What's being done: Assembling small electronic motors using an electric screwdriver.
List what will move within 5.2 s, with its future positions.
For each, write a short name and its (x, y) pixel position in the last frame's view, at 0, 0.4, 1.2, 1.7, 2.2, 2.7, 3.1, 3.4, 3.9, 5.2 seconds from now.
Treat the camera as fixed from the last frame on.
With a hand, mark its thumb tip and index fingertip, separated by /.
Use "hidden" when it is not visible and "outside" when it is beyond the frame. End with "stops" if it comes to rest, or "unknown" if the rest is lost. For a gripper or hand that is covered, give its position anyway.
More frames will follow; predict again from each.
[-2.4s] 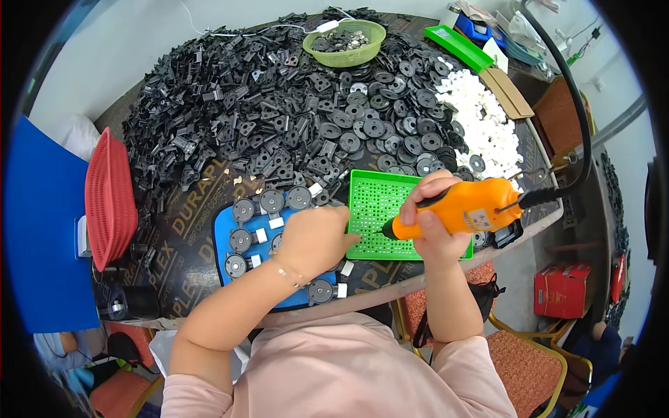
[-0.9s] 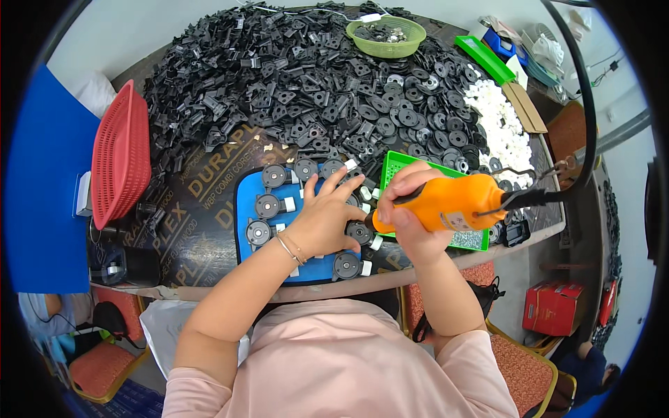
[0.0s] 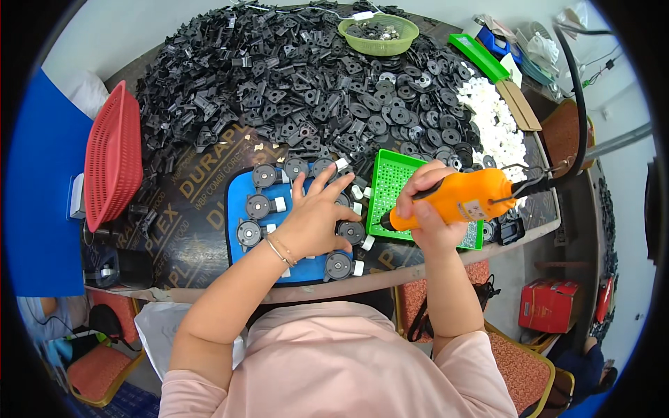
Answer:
orange electric screwdriver: (456, 199) (453, 199) (470, 217) (416, 219) (458, 188) (451, 193) (461, 181) (401, 157) (409, 156) (439, 177)
left hand: (342, 252)/(354, 223) (342, 252)/(353, 223) (345, 251)/(354, 223) (345, 243)/(357, 221) (342, 251)/(356, 217) (329, 225)/(343, 191) (330, 223)/(340, 195) stops
right hand: (408, 205)/(418, 185) (398, 207)/(411, 188) (424, 220)/(428, 196) (348, 236)/(358, 212) (412, 196)/(423, 176) (402, 197)/(413, 180) (410, 186)/(417, 161) (343, 168)/(355, 148) (356, 169)/(368, 143) (382, 185)/(395, 161)

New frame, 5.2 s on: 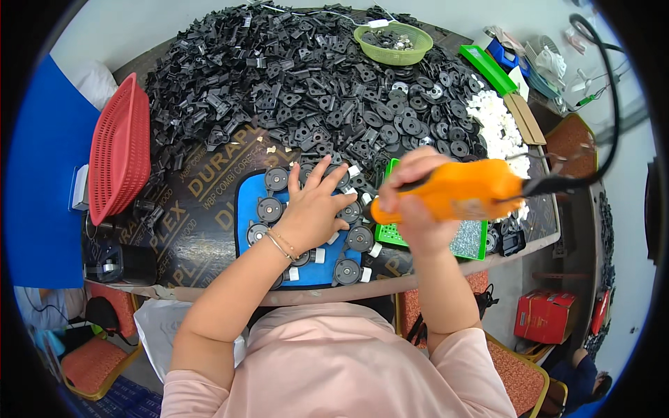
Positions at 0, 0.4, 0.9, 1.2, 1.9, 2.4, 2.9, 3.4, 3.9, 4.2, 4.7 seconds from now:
orange electric screwdriver: (455, 192) (415, 183) (404, 184) (475, 172) (461, 174) (415, 131) (390, 122) (472, 156) (467, 170) (465, 171) (418, 160)
round black motor with white connector: hidden hidden hidden (342, 183) (336, 179) (339, 180) (338, 180) (339, 192) (343, 196) stops
left hand: (343, 227)/(353, 201) (343, 222)/(354, 198) (345, 224)/(353, 201) (338, 233)/(358, 191) (335, 195)/(337, 168) (338, 197)/(340, 171) (338, 195)/(339, 171) (341, 208)/(338, 182) (337, 215)/(348, 186) stops
right hand: (401, 197)/(414, 174) (352, 194)/(363, 175) (347, 199)/(359, 176) (429, 175)/(440, 154) (420, 174)/(429, 160) (357, 137)/(372, 118) (338, 133)/(349, 116) (435, 153)/(443, 139) (427, 167)/(437, 153) (427, 167)/(436, 156) (356, 167)/(370, 146)

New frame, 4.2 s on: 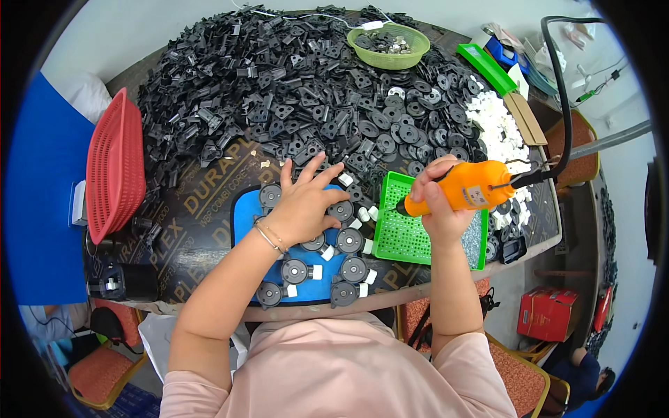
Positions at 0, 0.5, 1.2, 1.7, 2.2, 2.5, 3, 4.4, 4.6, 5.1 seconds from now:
orange electric screwdriver: (464, 187) (414, 182) (422, 175) (437, 190) (426, 192) (424, 190) (396, 173) (462, 206) (468, 203) (378, 205)
left hand: (332, 228)/(345, 201) (335, 226)/(344, 201) (339, 227)/(343, 204) (331, 216)/(329, 214) (336, 218)/(325, 218) (337, 221)/(329, 209) (339, 223)/(341, 201) (331, 227)/(335, 196) (316, 247)/(318, 213) (313, 256)/(317, 229)
right hand: (424, 184)/(434, 172) (349, 190)/(363, 167) (356, 184)/(370, 162) (375, 193)/(386, 169) (362, 197)/(374, 173) (358, 196)/(372, 172) (340, 181)/(354, 161) (420, 205)/(431, 188) (429, 201)/(439, 186) (314, 219)/(324, 195)

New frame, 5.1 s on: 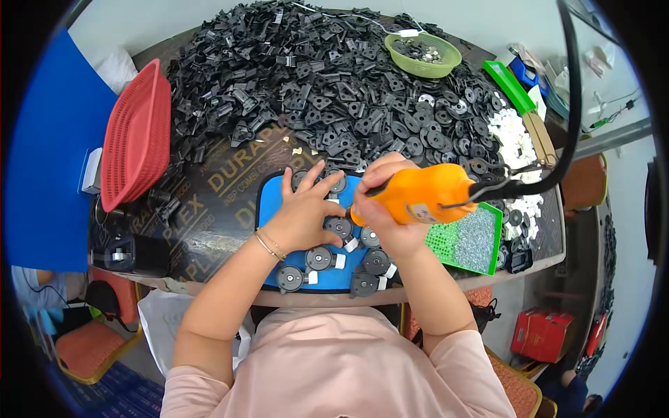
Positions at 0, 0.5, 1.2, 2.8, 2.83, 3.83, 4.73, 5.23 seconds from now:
orange electric screwdriver: (418, 195) (403, 193) (488, 204) (420, 213) (418, 214) (488, 212) (469, 237) (387, 244)
round black motor with white connector: (338, 228) (337, 229) (349, 229) (346, 231) (345, 231) (352, 230) stops
left hand: (335, 246)/(342, 220) (336, 241)/(341, 217) (347, 249)/(350, 218) (341, 243)/(353, 217) (341, 242)/(353, 217) (337, 258)/(343, 225) (325, 274)/(326, 246) (331, 266)/(331, 242)
right hand: (356, 203)/(370, 181) (342, 206)/(355, 182) (452, 198)/(466, 185) (358, 222)/(371, 201) (355, 222)/(367, 202) (456, 205)/(470, 193) (439, 245)/(442, 211) (319, 253)/(329, 232)

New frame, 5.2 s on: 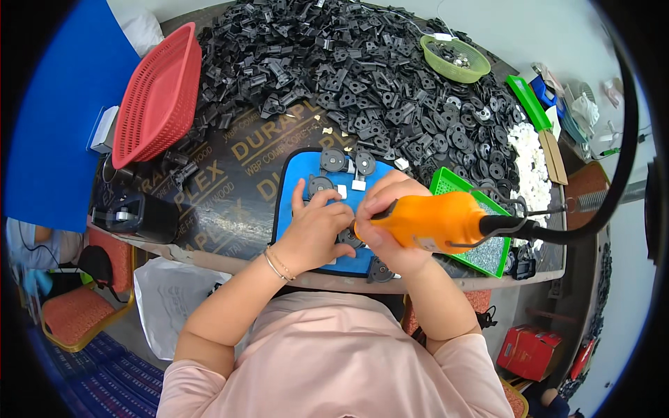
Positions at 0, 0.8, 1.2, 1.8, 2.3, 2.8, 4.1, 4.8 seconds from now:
orange electric screwdriver: (426, 223) (460, 235) (530, 215) (511, 221) (527, 235) (449, 240) (491, 232) (476, 232)
round black motor with white connector: (351, 236) (368, 237) (368, 236) (367, 240) (364, 240) stops
left hand: (349, 249)/(353, 224) (355, 254)/(365, 226) (359, 255)/(359, 226) (352, 258)/(362, 225) (353, 256)/(362, 226) (352, 256)/(362, 224) (358, 248)/(356, 244) unknown
right hand: (358, 226)/(372, 205) (417, 247)/(420, 211) (500, 201)/(508, 185) (487, 208)/(496, 198) (513, 227)/(516, 207) (381, 247)/(398, 223) (470, 257)/(461, 215) (446, 256)/(438, 214)

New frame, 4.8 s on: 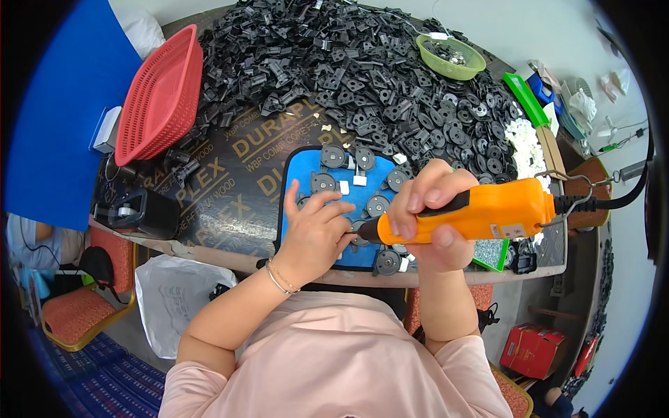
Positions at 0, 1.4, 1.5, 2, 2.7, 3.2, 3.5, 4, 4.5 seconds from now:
orange electric screwdriver: (470, 213) (468, 219) (469, 219) (460, 203) (415, 171) (400, 181) (413, 173) (441, 171) (428, 172)
round black motor with white connector: hidden hidden hidden (309, 208) (325, 213) (334, 216) stops
right hand: (441, 237)/(432, 197) (438, 238)/(431, 199) (434, 241)/(431, 200) (413, 215)/(415, 184) (351, 189)/(359, 162) (333, 198)/(341, 174) (348, 196)/(358, 170) (405, 183)/(403, 154) (371, 185)/(378, 160)

